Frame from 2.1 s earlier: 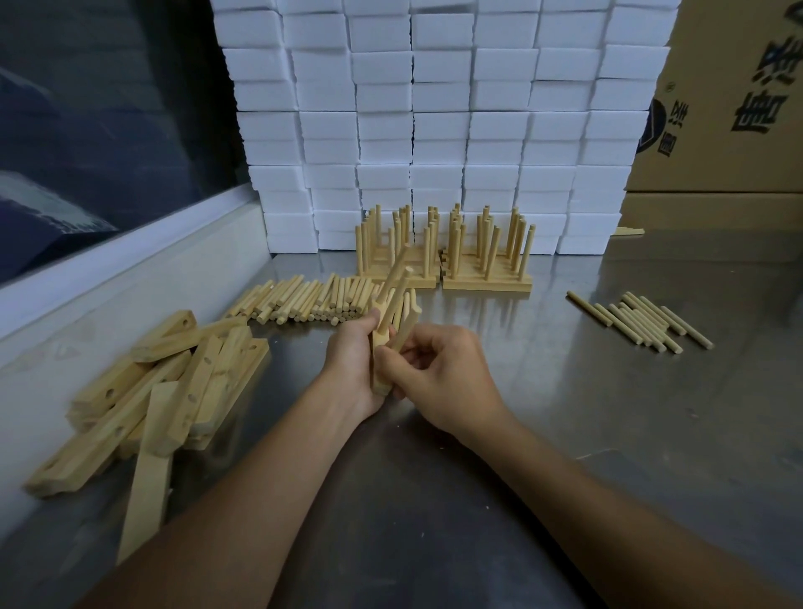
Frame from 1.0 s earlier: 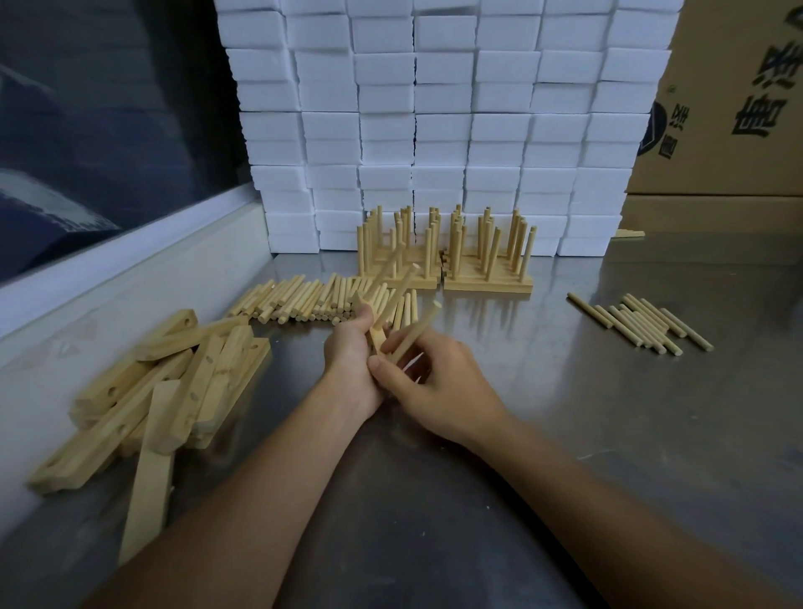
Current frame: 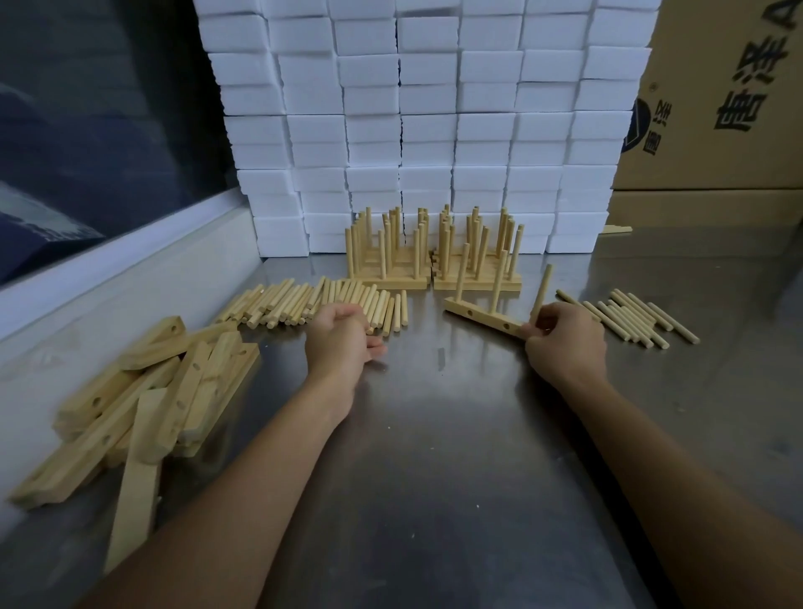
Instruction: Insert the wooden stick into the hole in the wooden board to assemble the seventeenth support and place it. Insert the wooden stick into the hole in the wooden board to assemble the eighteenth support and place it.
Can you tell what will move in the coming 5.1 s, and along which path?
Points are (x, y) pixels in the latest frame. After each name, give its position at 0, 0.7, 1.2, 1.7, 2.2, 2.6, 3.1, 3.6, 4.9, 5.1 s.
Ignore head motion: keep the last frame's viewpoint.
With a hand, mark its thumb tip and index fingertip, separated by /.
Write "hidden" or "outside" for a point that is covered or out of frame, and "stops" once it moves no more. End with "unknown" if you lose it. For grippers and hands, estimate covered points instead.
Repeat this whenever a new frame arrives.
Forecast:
wooden board with pegs: (489, 320) (479, 291) stops
wooden stick: (541, 294) (525, 261) stops
wooden board with holes: (210, 384) (210, 384) (210, 384) (210, 384) (215, 392) (241, 393) (369, 366) (360, 355) (363, 345) (366, 347)
wooden stick: (404, 308) (404, 308) (404, 308) (404, 308) (404, 308) (404, 308) (404, 308) (404, 308) (451, 288) (470, 289)
left hand: (353, 323)/(360, 311) (357, 328)/(374, 321) (361, 328)/(379, 326) (318, 316)/(308, 325) (293, 348)/(283, 325) (283, 338)/(287, 321) (390, 327)/(393, 305) (363, 328)/(373, 311) (368, 317)/(368, 302) (375, 317)/(370, 302)
right hand: (527, 326)/(530, 326) (519, 291)/(525, 299) (499, 309)/(510, 316) (499, 331)/(502, 330) (501, 330)/(501, 333) (502, 331)/(501, 334) (503, 331)/(501, 335) (479, 336)/(476, 338) (450, 299)/(448, 291) (469, 301)/(455, 301)

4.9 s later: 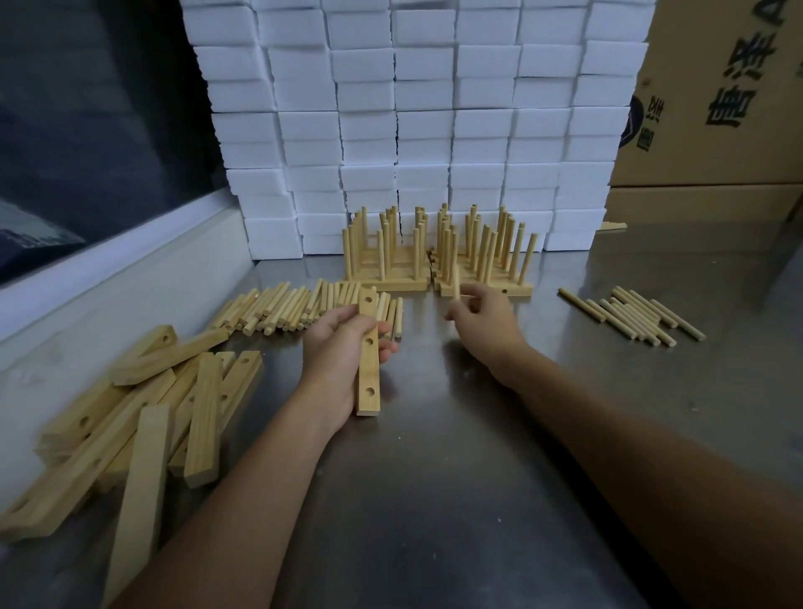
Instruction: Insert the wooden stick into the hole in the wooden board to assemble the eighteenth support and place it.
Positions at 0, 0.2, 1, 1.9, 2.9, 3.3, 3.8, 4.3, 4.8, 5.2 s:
wooden board with holes: (369, 352) (372, 353) (400, 362) (413, 354) (349, 319) (345, 319) (349, 316) (365, 313) (416, 317) (415, 320)
wooden stick: (455, 289) (477, 290) (465, 325) (454, 328) (364, 252) (357, 250) (365, 250) (390, 249) (462, 272) (472, 289)
wooden stick: hidden hidden hidden hidden (402, 318) (394, 312) (436, 298) (458, 306) (433, 326) (427, 327)
left hand: (371, 321)/(371, 306) (378, 321)/(373, 306) (423, 332)/(423, 315) (428, 343)/(437, 330) (351, 320)/(357, 316) (350, 320)/(357, 317) (351, 320)/(360, 320) (366, 314)/(375, 313) (413, 327)/(426, 319) (417, 326)/(428, 330)
right hand: (454, 300)/(451, 292) (475, 302)/(460, 302) (444, 312)/(437, 323) (455, 341)/(451, 350) (412, 351)/(409, 332) (386, 321)/(396, 316) (432, 311)/(435, 314) (461, 313)/(457, 302) (427, 324)/(421, 322) (421, 342)/(424, 334)

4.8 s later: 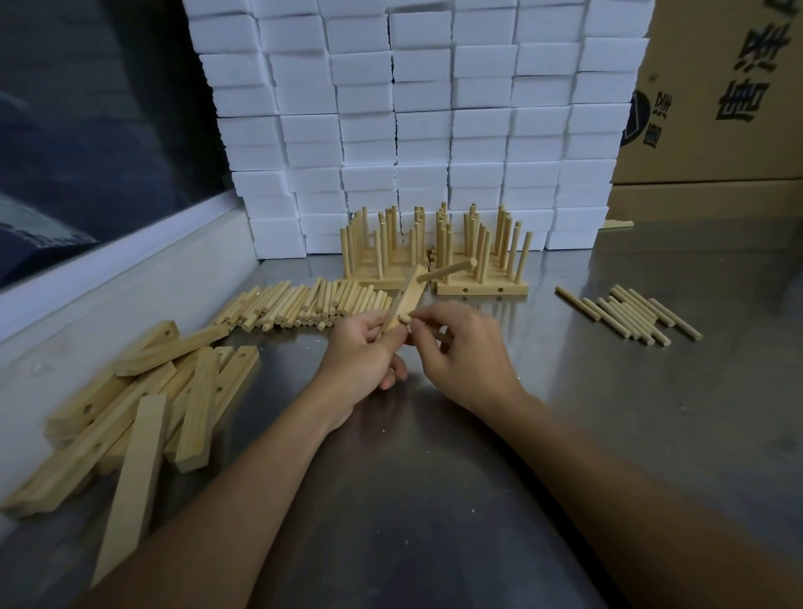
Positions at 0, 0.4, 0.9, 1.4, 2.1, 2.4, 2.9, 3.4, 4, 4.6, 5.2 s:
wooden board with holes: (400, 314) (401, 317) (406, 316) (404, 310) (328, 309) (326, 309) (327, 309) (358, 312) (362, 320) (373, 323) (382, 321)
wooden stick: (447, 270) (457, 287) (471, 295) (455, 281) (354, 251) (352, 250) (353, 249) (376, 244) (390, 257) (412, 263) (432, 281)
wooden stick: (420, 323) (415, 324) (420, 321) (421, 317) (357, 284) (359, 282) (357, 280) (378, 274) (394, 288) (413, 300) (429, 321)
wooden stick: hidden hidden hidden hidden (384, 314) (381, 314) (406, 318) (431, 317) (455, 338) (396, 354) (393, 369)
left hand: (402, 324)/(413, 317) (407, 323)/(417, 327) (411, 325)/(420, 321) (405, 312)/(415, 307) (328, 306)/(339, 302) (326, 306)/(336, 302) (327, 304)/(338, 301) (359, 307)/(373, 307) (361, 304)/(378, 317) (368, 302)/(387, 312) (380, 303)/(392, 324)
right hand: (414, 322)/(410, 319) (410, 339)/(412, 331) (427, 326)/(421, 341) (425, 311)/(416, 323) (396, 326)/(400, 322) (367, 331)/(378, 318) (411, 325)/(416, 324) (439, 330)/(434, 326) (420, 327)/(443, 342) (393, 361)/(391, 357) (400, 367)/(409, 390)

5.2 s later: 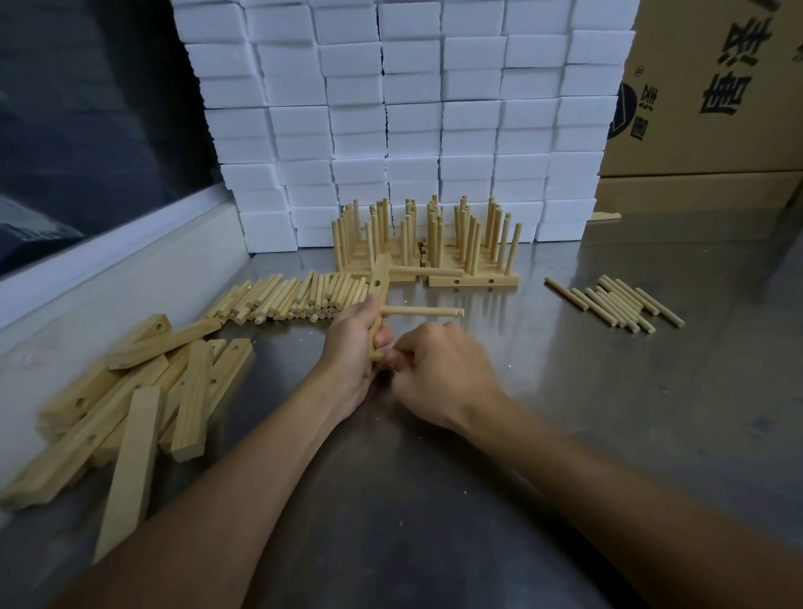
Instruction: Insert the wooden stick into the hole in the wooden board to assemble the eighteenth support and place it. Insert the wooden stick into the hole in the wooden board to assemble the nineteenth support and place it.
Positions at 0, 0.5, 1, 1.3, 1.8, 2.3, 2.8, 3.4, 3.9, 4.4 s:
wooden board with holes: (375, 311) (373, 309) (368, 309) (389, 310) (410, 311) (456, 324) (467, 304) (468, 287) stops
wooden stick: (424, 271) (417, 263) (364, 246) (377, 250) (388, 255) (423, 283) (436, 265) (439, 254) stops
wooden stick: (422, 311) (420, 305) (398, 275) (419, 274) (430, 270) (466, 283) (475, 269) (474, 253) stops
wooden stick: (386, 358) (399, 355) (435, 307) (466, 288) (474, 279) (514, 280) (521, 270) (512, 251) stops
left hand: (373, 295)/(385, 314) (373, 293)/(383, 309) (371, 306)/(378, 304) (399, 312)/(393, 307) (411, 310)/(397, 308) (380, 303)/(375, 305) (372, 310)/(376, 308) (379, 317)/(386, 315) (379, 319)/(387, 317) (298, 338)/(266, 330)
right hand: (393, 357)/(402, 378) (398, 345)/(402, 364) (450, 307)/(446, 304) (409, 329)/(408, 313) (434, 327)/(427, 311) (478, 318)/(471, 316) (479, 312)/(477, 305) (468, 299)/(475, 285) (478, 305)/(479, 310) (478, 313)/(475, 322)

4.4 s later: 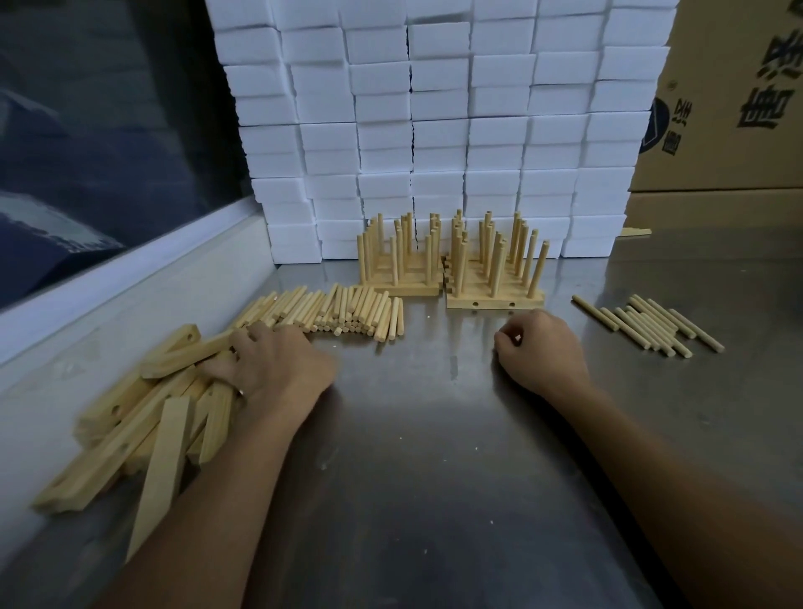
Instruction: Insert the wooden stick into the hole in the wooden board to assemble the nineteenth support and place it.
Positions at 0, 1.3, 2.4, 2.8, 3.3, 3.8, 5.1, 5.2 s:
wooden board with holes: (218, 414) (367, 360) (389, 334) (362, 331) (362, 330) (366, 331) (415, 339) (418, 342)
wooden stick: hidden hidden (403, 315) (403, 315) (396, 310) (395, 312) (454, 314) (458, 317)
left hand: (322, 351)/(291, 342) (421, 332)/(452, 302) (382, 315)/(396, 319) (365, 322)/(379, 315) (366, 322)/(379, 315) (372, 321)/(385, 317) (429, 328)/(440, 312) (430, 335)/(439, 313)
right hand: (503, 331)/(500, 340) (420, 355)/(404, 336) (428, 326)/(422, 339) (416, 327)/(418, 340) (398, 310)/(401, 313) (396, 315)/(406, 311) (449, 310)/(450, 320) (455, 316)/(460, 325)

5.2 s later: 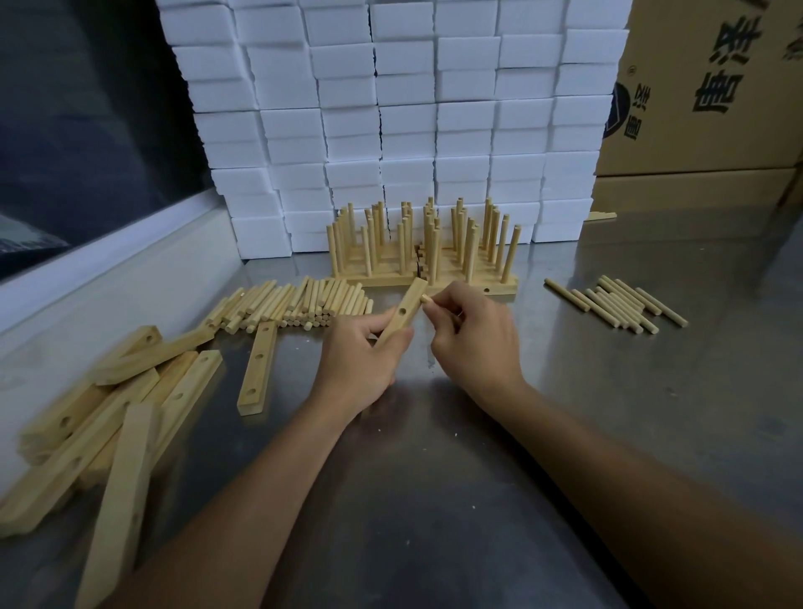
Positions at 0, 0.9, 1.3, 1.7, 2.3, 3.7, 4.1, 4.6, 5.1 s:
wooden board with holes: (391, 330) (396, 338) (391, 337) (353, 332) (347, 329) (371, 308) (369, 313) (382, 314) (403, 318)
wooden stick: (433, 304) (440, 310) (438, 307) (400, 279) (369, 258) (387, 235) (383, 242) (409, 247) (437, 252)
wooden stick: (567, 295) (567, 295) (567, 295) (567, 295) (560, 290) (527, 294) (521, 291) (462, 296) (433, 319)
left hand: (405, 324)/(413, 302) (409, 336)/(411, 316) (405, 331)/(414, 302) (360, 315)/(347, 296) (347, 303)/(354, 305) (373, 303)/(380, 295) (371, 309)/(376, 300) (389, 324)/(396, 307) (407, 328)/(420, 314)
right hand: (429, 303)/(435, 312) (441, 306)/(429, 323) (433, 301)/(428, 317) (466, 284)/(449, 314) (529, 301)/(554, 300) (503, 276)/(510, 293) (518, 268)/(523, 280) (463, 293)/(449, 273) (427, 314)/(417, 304)

